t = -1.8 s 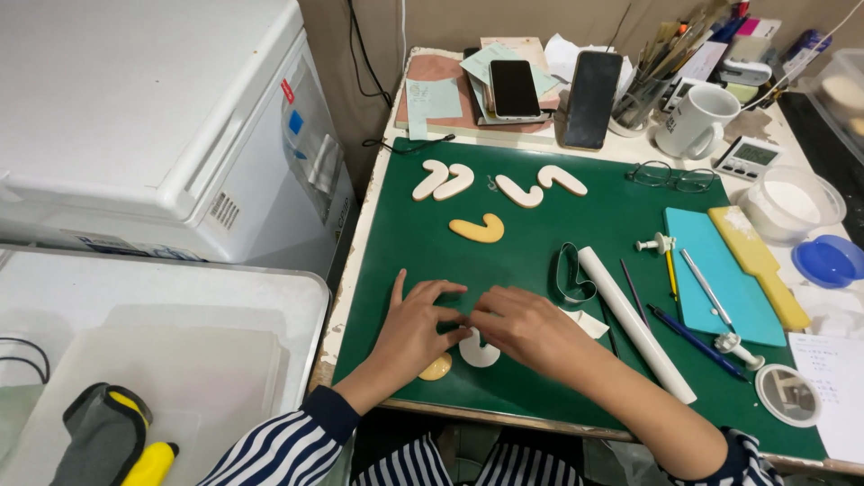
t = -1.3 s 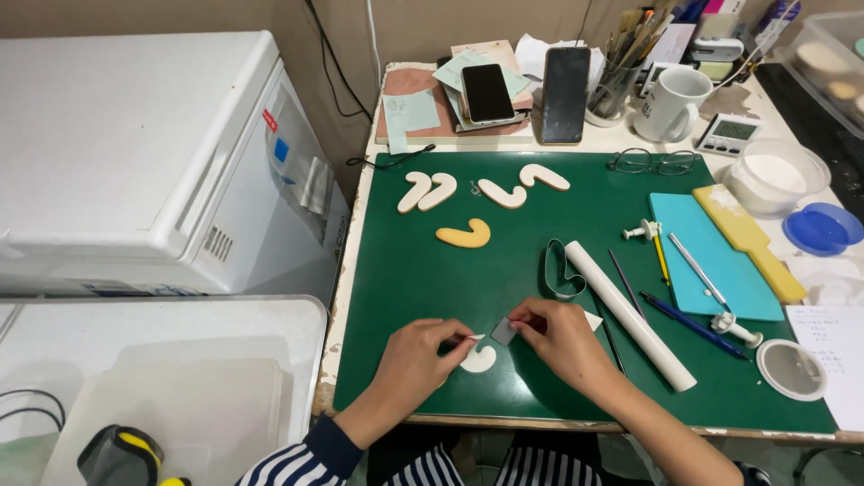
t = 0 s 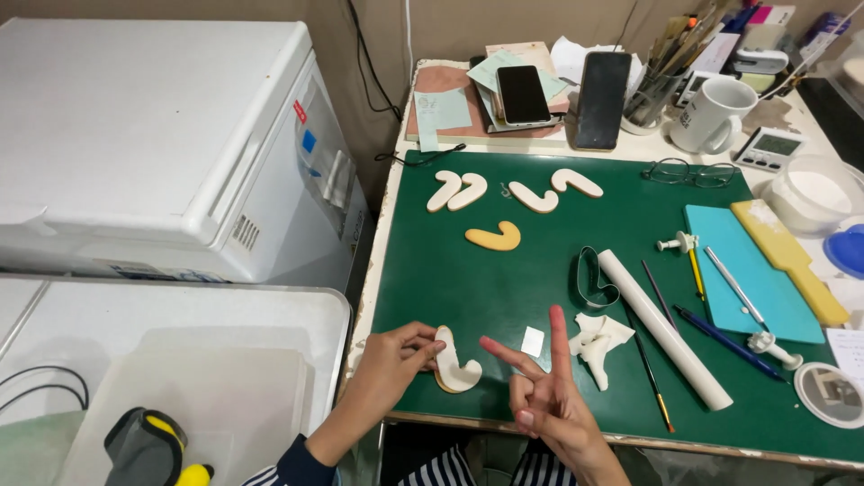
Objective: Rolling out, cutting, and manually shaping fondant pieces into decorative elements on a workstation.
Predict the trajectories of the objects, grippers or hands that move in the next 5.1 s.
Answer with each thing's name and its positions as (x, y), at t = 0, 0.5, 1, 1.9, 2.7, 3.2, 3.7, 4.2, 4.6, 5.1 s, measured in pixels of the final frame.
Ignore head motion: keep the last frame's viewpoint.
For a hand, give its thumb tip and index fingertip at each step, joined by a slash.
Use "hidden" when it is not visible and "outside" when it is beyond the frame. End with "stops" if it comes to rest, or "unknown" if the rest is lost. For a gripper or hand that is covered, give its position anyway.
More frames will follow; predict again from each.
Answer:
white candy-cane fondant cutout: (452, 370) (456, 371) (451, 371) (449, 368) (450, 367) (451, 367) (469, 365) (479, 369) stops
candy-cane cookie: (443, 374) (443, 374) (443, 374) (443, 374) (443, 374) (453, 365) (467, 365) (476, 368) stops
left hand: (443, 346)/(444, 343) (452, 352)/(455, 347) (454, 355)/(452, 351) (445, 339)/(448, 336) (448, 337)/(449, 332) (447, 334)/(445, 304) (440, 362)/(452, 305) (461, 385)/(469, 322) (459, 382)/(469, 330) (459, 382)/(467, 333)
right hand: (515, 406)/(555, 307) (555, 383)/(580, 310) (468, 371)/(467, 370) (477, 381)/(478, 382) (477, 377)/(472, 370) (466, 393)/(465, 369) (461, 406)/(486, 339) (483, 382)/(486, 365) (477, 382)/(481, 363) (475, 379)/(482, 361)

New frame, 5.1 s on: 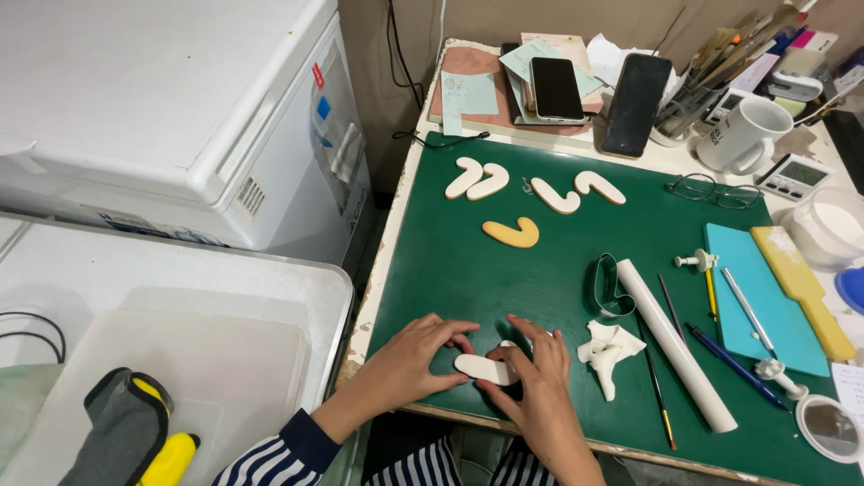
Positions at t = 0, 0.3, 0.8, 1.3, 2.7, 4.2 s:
white candy-cane fondant cutout: (486, 369) (485, 371) (489, 377) (489, 376) (477, 376) (466, 391)
candy-cane cookie: (486, 370) (485, 373) (489, 379) (489, 378) (476, 375) (466, 392)
left hand: (466, 380)/(480, 331) (465, 380)/(480, 335) (467, 384)/(483, 336) (467, 381)/(480, 331) (469, 390)/(484, 360) (453, 394)/(472, 371)
right hand: (482, 378)/(491, 360) (478, 380)/(488, 363) (477, 390)/(487, 357) (483, 391)/(503, 325) (504, 358)/(493, 353) (509, 381)/(486, 376)

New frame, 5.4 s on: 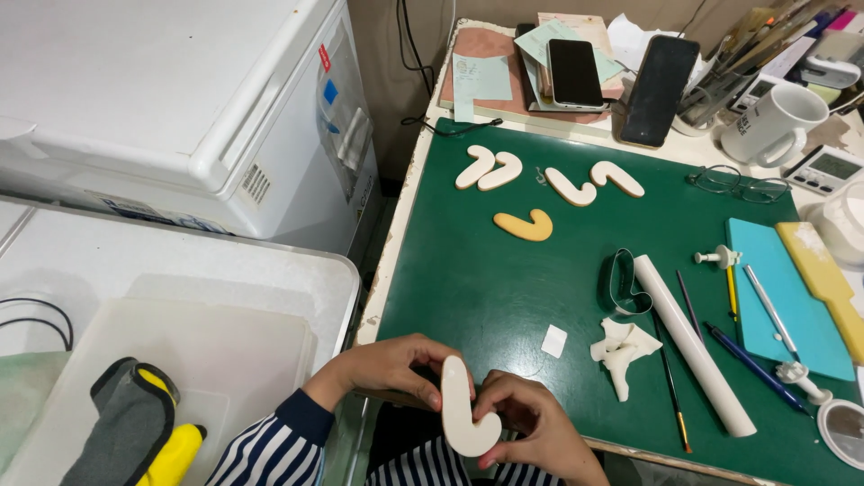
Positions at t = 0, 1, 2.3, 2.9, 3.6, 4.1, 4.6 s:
white candy-cane fondant cutout: (460, 414) (470, 373) (475, 373) (471, 376) (480, 396) (465, 395) (472, 398)
candy-cane cookie: (460, 414) (467, 373) (474, 374) (470, 376) (477, 391) (461, 394) (470, 394)
left hand: (444, 408)/(468, 394) (459, 388)/(457, 353) (462, 384)/(465, 347) (460, 389)/(461, 352) (469, 407)/(480, 371) (455, 384)/(476, 382) (459, 393)/(475, 390)
right hand: (476, 460)/(478, 416) (470, 390)/(478, 351) (691, 463)/(616, 315) (511, 392)/(512, 365) (473, 367)/(474, 350) (488, 370)/(471, 355) (468, 394)/(463, 373)

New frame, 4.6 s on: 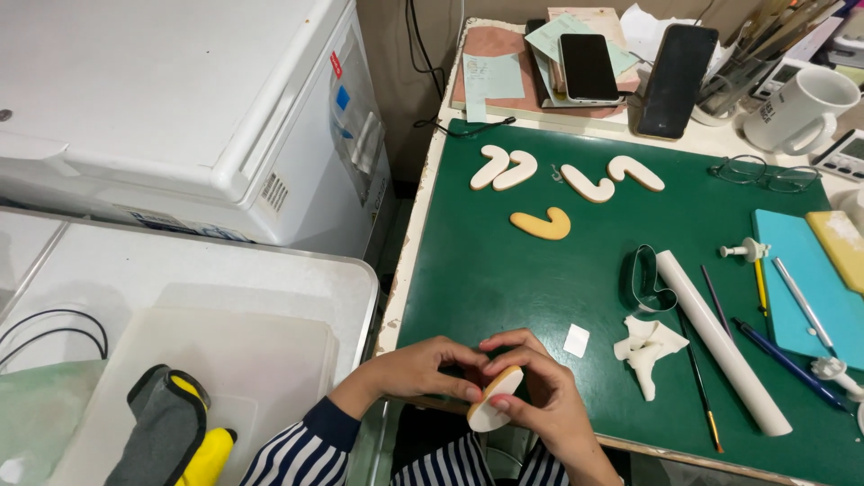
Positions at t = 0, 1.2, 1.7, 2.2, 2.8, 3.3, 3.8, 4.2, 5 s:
white candy-cane fondant cutout: (495, 400) (483, 388) (485, 354) (486, 360) (486, 366) (484, 362) (496, 345) (493, 348) (496, 339)
candy-cane cookie: (493, 396) (484, 391) (485, 356) (486, 362) (486, 367) (484, 363) (493, 345) (490, 348) (493, 341)
left hand: (482, 394)/(498, 391) (477, 369)/(496, 388) (463, 336)/(509, 351) (468, 349)/(501, 359) (470, 345)/(503, 360) (468, 337)/(494, 367) (474, 350)/(502, 341) (472, 342)/(501, 340) (472, 338)/(500, 318)
right hand: (491, 396)/(485, 375) (506, 395)/(498, 359) (516, 368)/(511, 335) (496, 381)/(490, 341) (490, 378)/(481, 334) (483, 374)/(478, 342) (496, 355)/(492, 323) (500, 355)/(484, 327) (480, 379)/(503, 303)

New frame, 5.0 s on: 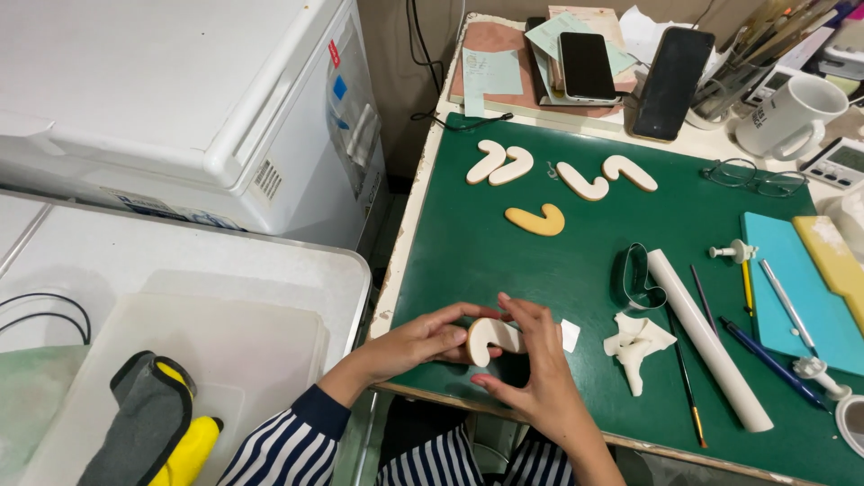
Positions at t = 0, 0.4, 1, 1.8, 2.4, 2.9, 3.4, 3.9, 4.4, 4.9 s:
white candy-cane fondant cutout: (491, 335) (491, 337) (494, 344) (492, 336) (494, 337) (541, 304) (641, 204) (648, 208) stops
candy-cane cookie: (489, 336) (488, 338) (492, 346) (492, 337) (494, 338) (541, 306) (641, 208) (647, 211) stops
white fondant scrap: (636, 343) (636, 343) (636, 343) (636, 343) (636, 343) (636, 343) (636, 343) (634, 354) (630, 338) (507, 338)
left hand: (467, 333)/(495, 314) (467, 339)/(494, 318) (463, 335)/(497, 325) (462, 326)/(490, 316) (462, 326)/(492, 318) (464, 337)/(486, 292) (462, 332)/(472, 275) (463, 326)/(481, 295) (456, 318)/(481, 302) (463, 324)/(489, 304)
right hand: (474, 375)/(499, 299) (465, 366)/(493, 300) (480, 372)/(508, 307) (516, 356)/(516, 323) (511, 359)/(519, 330) (552, 326)/(565, 297) (653, 216)/(664, 205) (629, 330)/(627, 322) (633, 349)/(619, 327) (553, 346)/(544, 322)

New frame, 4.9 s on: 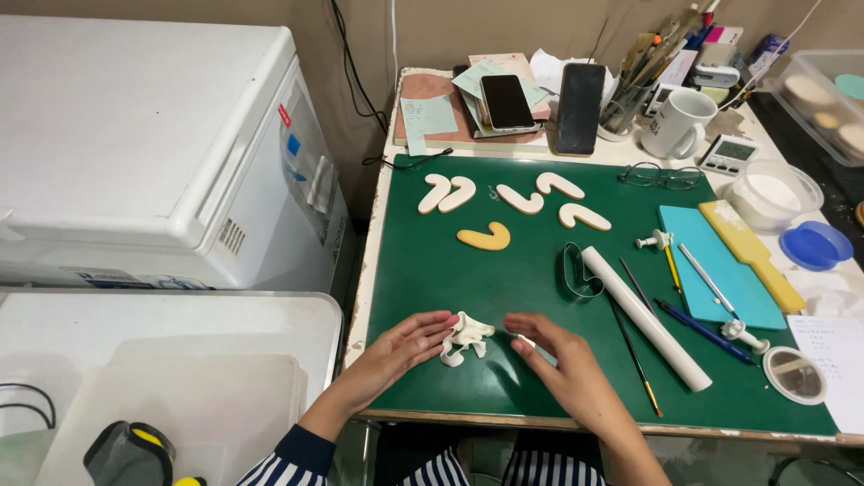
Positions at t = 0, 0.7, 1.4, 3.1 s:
small square metal blade: (525, 343) (589, 331) stops
white fondant scrap: (464, 337) (481, 334) (548, 391) hidden
left hand: (429, 336)/(452, 316) (461, 358)/(463, 311) (521, 380)/(544, 377) (516, 351)/(537, 324)
right hand: (514, 345)/(504, 325) (587, 373)/(573, 338) (549, 363)/(499, 335) (501, 344)/(526, 304)

